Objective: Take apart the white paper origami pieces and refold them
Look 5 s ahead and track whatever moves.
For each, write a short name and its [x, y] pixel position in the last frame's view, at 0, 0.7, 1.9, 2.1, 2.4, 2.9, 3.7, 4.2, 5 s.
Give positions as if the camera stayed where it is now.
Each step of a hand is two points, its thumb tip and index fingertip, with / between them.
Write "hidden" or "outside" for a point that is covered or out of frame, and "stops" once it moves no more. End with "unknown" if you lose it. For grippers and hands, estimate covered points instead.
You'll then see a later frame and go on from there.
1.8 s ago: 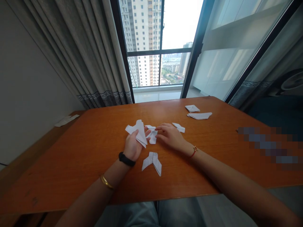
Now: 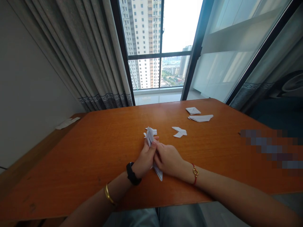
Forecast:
white origami heart stack: [147, 136] [152, 140] [160, 137] [161, 138] [190, 120] [214, 129] [210, 123] stops
white origami heart: [151, 136] [158, 137] [159, 137] [161, 138] [190, 120] [214, 129] [210, 123] stops
white origami butterfly: [158, 171] [158, 171] [158, 171] [158, 171] [158, 171] [158, 171] [156, 148] [148, 124] [151, 121]
white origami butterfly: [180, 132] [180, 132] [180, 132] [180, 132] [180, 132] [180, 132] [179, 129] [164, 126] [163, 129]
left hand: [154, 140]/[157, 136] [155, 142]/[156, 137] [160, 145]/[160, 145] [160, 147]/[160, 148] [153, 141]/[152, 135] [140, 168]/[143, 164] [153, 167]/[152, 162] [152, 136]/[151, 139] [157, 145]/[153, 151]
right hand: [155, 152]/[151, 144] [155, 144]/[154, 140] [160, 137]/[163, 134] [161, 140]/[163, 133] [190, 123]/[192, 118] [214, 130]/[222, 128] [181, 133]/[184, 131] [168, 132]/[169, 134] [165, 136]/[166, 139]

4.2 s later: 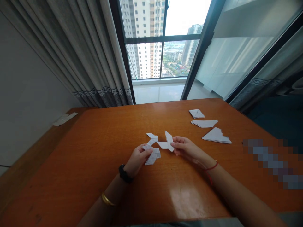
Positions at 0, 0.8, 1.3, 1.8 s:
white origami butterfly: [152, 154] [155, 154] [151, 154] [141, 144]
white origami butterfly: [168, 143] [167, 148] [158, 148] [146, 140]
left hand: [154, 149]/[152, 149] [159, 160]/[154, 164] [159, 154]/[159, 152] [146, 144]/[144, 145]
right hand: [171, 144]/[171, 144] [168, 150]/[168, 151] [160, 150]/[162, 153] [153, 139]/[157, 139]

